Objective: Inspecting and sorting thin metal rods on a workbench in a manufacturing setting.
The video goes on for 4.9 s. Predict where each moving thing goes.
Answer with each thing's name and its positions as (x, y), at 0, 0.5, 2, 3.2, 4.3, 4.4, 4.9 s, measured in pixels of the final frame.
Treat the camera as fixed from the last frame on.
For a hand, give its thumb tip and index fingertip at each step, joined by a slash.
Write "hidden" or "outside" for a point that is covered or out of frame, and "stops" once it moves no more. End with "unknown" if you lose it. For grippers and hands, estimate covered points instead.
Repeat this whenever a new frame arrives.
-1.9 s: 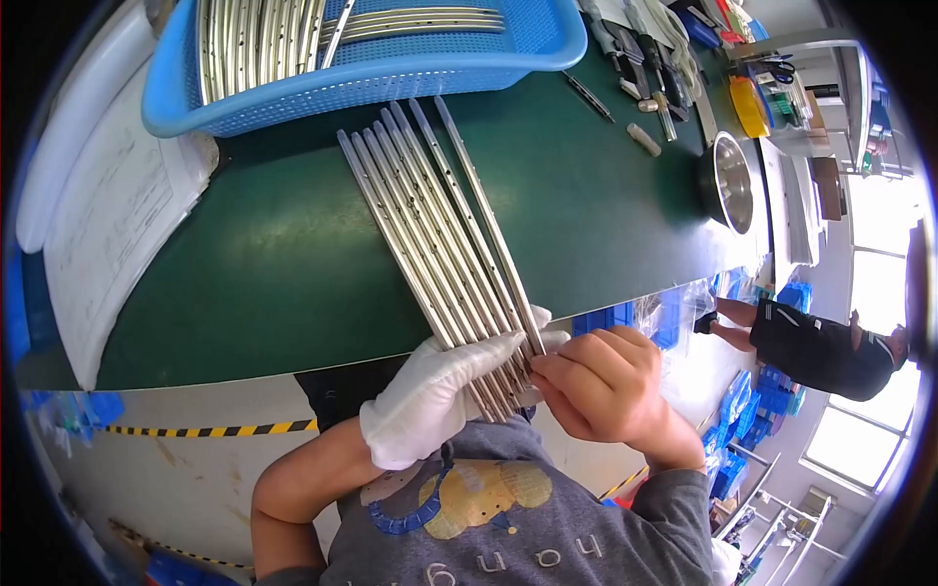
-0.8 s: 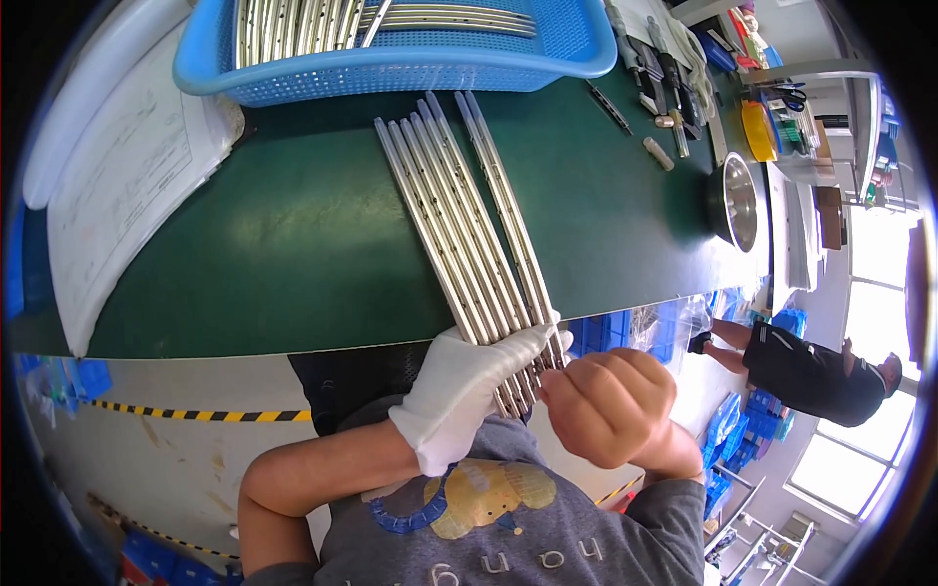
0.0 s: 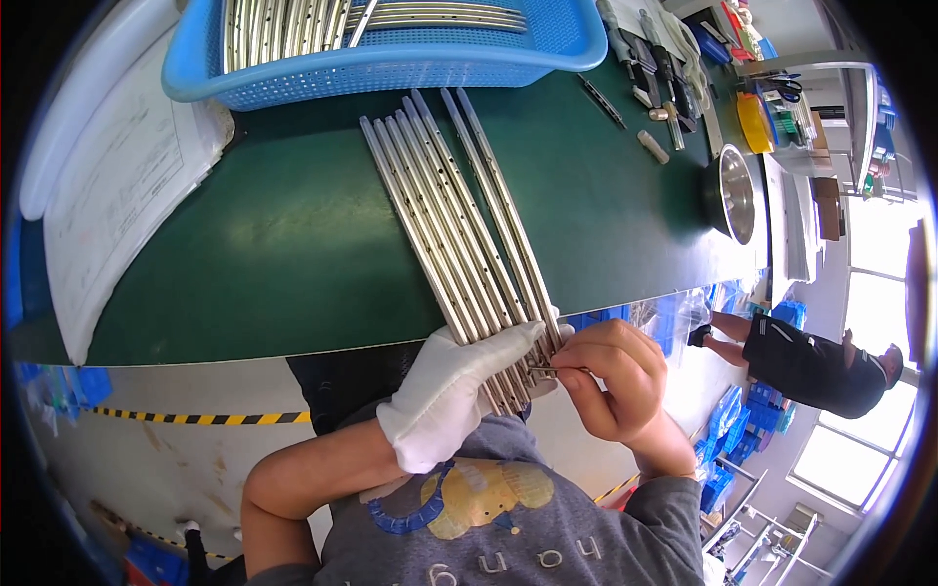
thin metal pin gauge: (542, 369) (536, 373) hidden (522, 400) (527, 392) (534, 393) (520, 400)
right hand: (554, 369)/(564, 358) (547, 378)/(558, 364) (535, 397)/(539, 392) (533, 405)/(546, 393) (538, 395)/(549, 384) (541, 397)/(553, 384) (535, 400)/(542, 389)

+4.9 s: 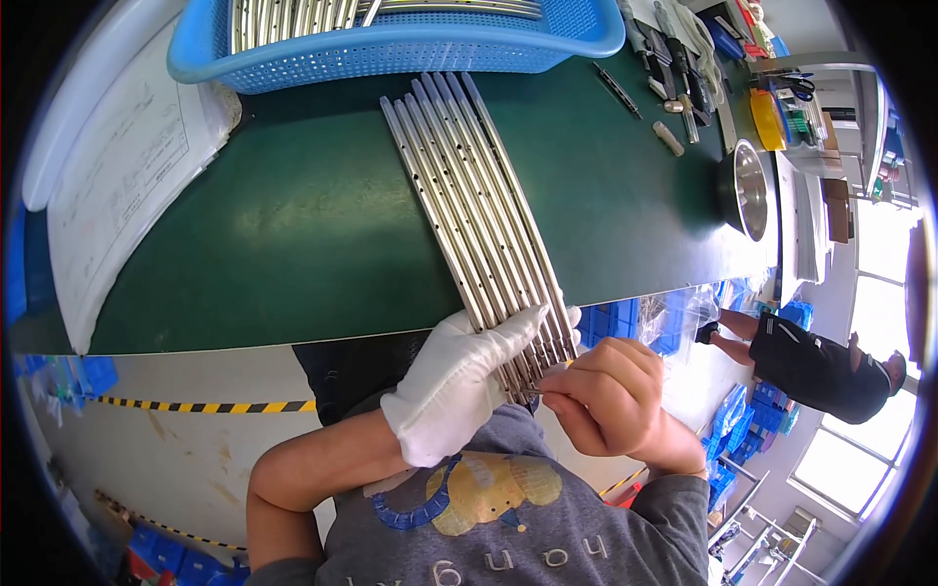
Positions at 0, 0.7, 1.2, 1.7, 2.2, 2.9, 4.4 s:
bundle of metal rods: (481, 231) (484, 228) (487, 226) (482, 219) (468, 231) (465, 232) (517, 204)
thin metal pin gauge: (531, 391) (522, 391) (577, 319) (620, 255) (650, 204) (645, 135) (645, 135)
left hand: (531, 309)/(556, 301) (530, 308)/(555, 299) (532, 307)/(557, 301) (524, 302)/(557, 306) (500, 311)/(533, 300) (458, 280)/(530, 304) (543, 218)/(586, 226)
right hand: (546, 392)/(554, 381) (538, 396)/(546, 382) (533, 399)/(535, 395) (522, 387)/(530, 383) (629, 245)/(631, 225) (669, 130)/(677, 128) (662, 289)/(669, 260)

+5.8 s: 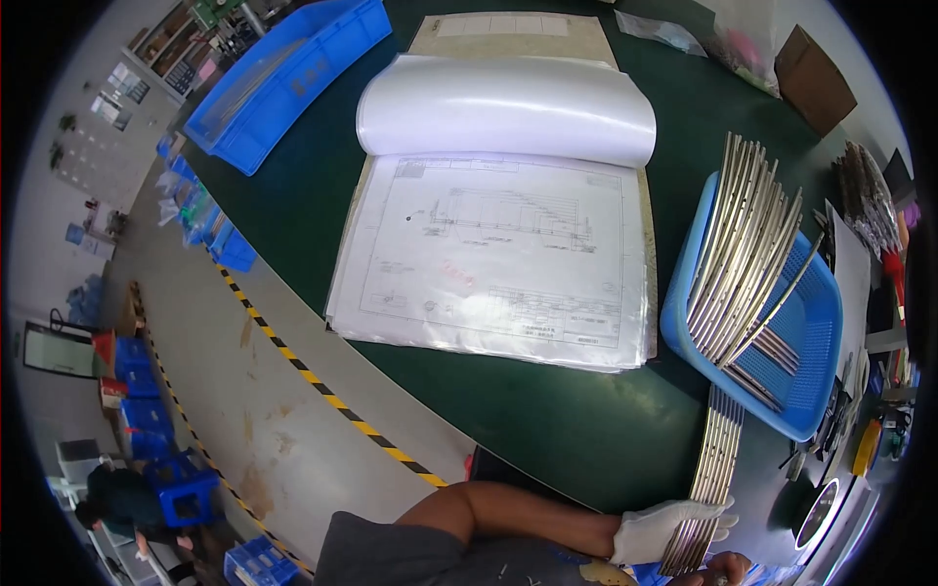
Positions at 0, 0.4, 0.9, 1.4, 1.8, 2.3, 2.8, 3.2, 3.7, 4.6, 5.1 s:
bundle of metal rods: (711, 476) (709, 478) (699, 485) (695, 484) (683, 490) (689, 480) (712, 480) (721, 484) (729, 478) (694, 472) (695, 493)
small cork stopper: hidden hidden hidden hidden (781, 470) (789, 478) hidden hidden hidden (818, 452) (818, 452)
left hand: (718, 504)/(733, 515) (720, 494)/(733, 510) (705, 500)/(722, 506) (698, 480)/(711, 495) (685, 484)/(694, 492) (699, 486)/(711, 492) (715, 498)/(733, 499) (721, 515)/(735, 526) (723, 511)/(737, 521) (705, 507)/(716, 495) (701, 485)/(715, 489)
right hand: (700, 581)/(724, 558) (682, 579)/(713, 564) (673, 579)/(706, 564) (765, 526)/(774, 517) (775, 477)/(799, 472) (788, 491)/(792, 488) (813, 468)/(816, 466) (821, 473)/(828, 469) (831, 485)/(840, 480) (807, 495)/(812, 493) (691, 566)/(703, 564)

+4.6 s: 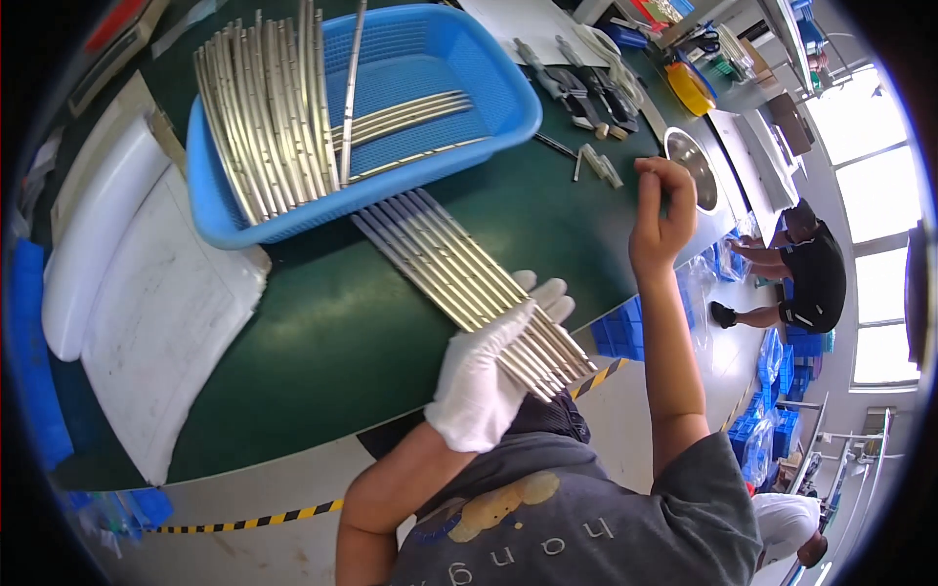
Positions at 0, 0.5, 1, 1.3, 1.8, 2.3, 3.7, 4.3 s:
bundle of metal rods: (476, 290) (487, 310) (484, 308) (483, 306) (469, 318) (460, 310) stops
thin metal pin gauge: hidden (593, 360) (589, 367) (588, 371) (569, 406) hidden (572, 369) (577, 372)
left hand: (528, 304)/(538, 279) (471, 303)/(519, 279) (482, 313)/(518, 284) (493, 314)/(518, 284) (523, 358)/(555, 338) (503, 357)/(525, 351) (533, 347)/(536, 275) (540, 347)/(539, 276)
right hand: (653, 175)/(654, 168) (604, 352)/(612, 341) (599, 361)/(603, 350) (595, 371)/(601, 359) (585, 413)/(595, 403) (541, 385)/(552, 387) (581, 384)/(594, 371) (591, 381)/(592, 368)

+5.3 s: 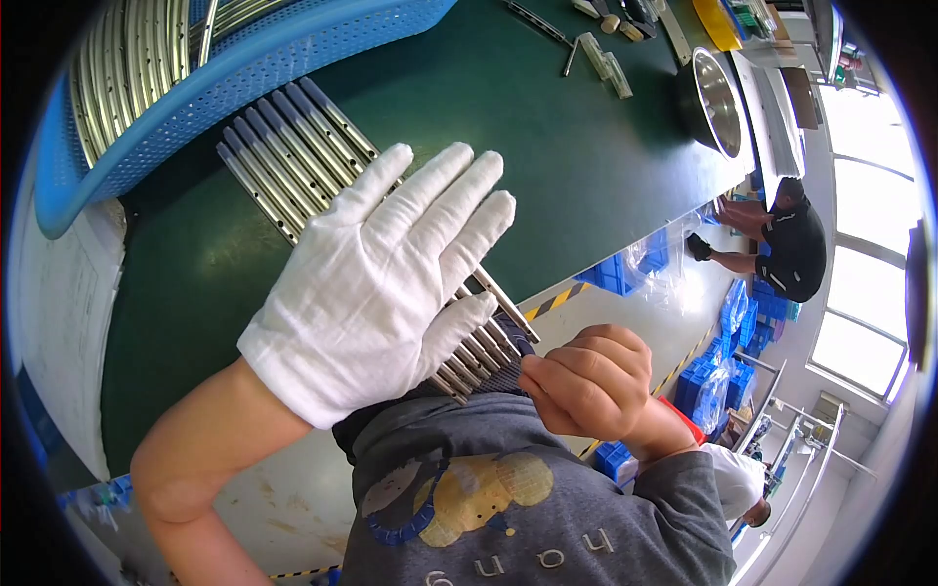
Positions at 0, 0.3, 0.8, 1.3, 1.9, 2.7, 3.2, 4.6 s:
bundle of metal rods: (378, 242) (376, 238) (381, 235) (387, 233) stops
thin metal pin gauge: (542, 347) (544, 351) (546, 359) (528, 360) (536, 359) (537, 374) hidden (507, 393)
right hand: (518, 365)/(536, 363) (541, 353)/(554, 344) (533, 355)/(551, 346) (529, 357)/(545, 351) (531, 356)/(539, 349) (524, 365)/(534, 356) (518, 365)/(529, 358) (510, 383)/(520, 373)

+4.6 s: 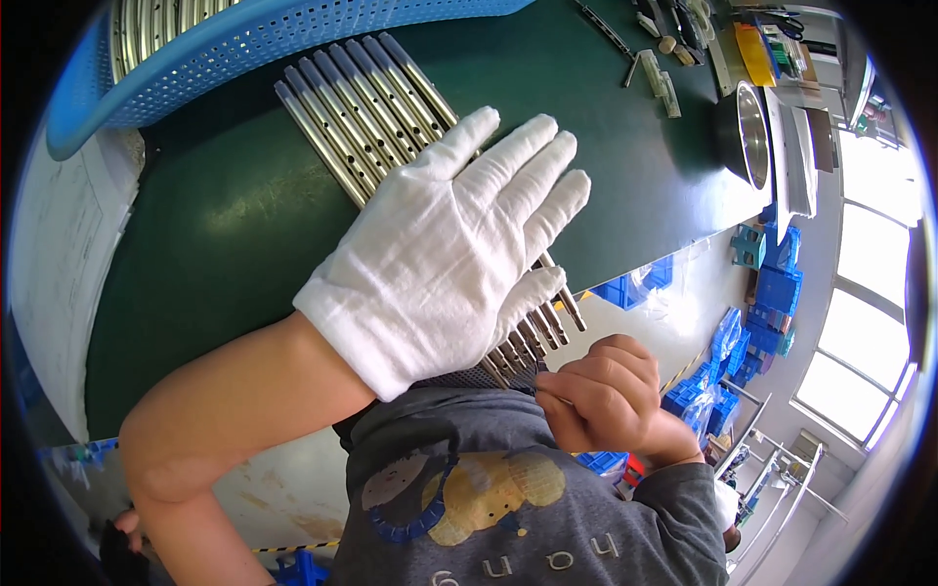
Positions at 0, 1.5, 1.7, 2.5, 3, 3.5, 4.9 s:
bundle of metal rods: (435, 208) (453, 199) (457, 202) (452, 189) (452, 194) (455, 192) (463, 182)
thin metal pin gauge: (531, 390) (527, 370) (608, 335) (505, 128) (491, 131) (492, 138) (470, 134)
left hand: (549, 273)/(571, 184) (583, 252)/(585, 162) (579, 262)/(578, 174) (587, 317)/(586, 226) (577, 327)/(577, 236) (574, 331)/(576, 242) (591, 311)/(589, 245)
right hand: (533, 380)/(548, 371) (532, 373)/(546, 371) (617, 343)/(635, 331) (523, 125)/(529, 123) (508, 139)/(519, 130) (509, 143)/(523, 132) (494, 137)/(510, 130)

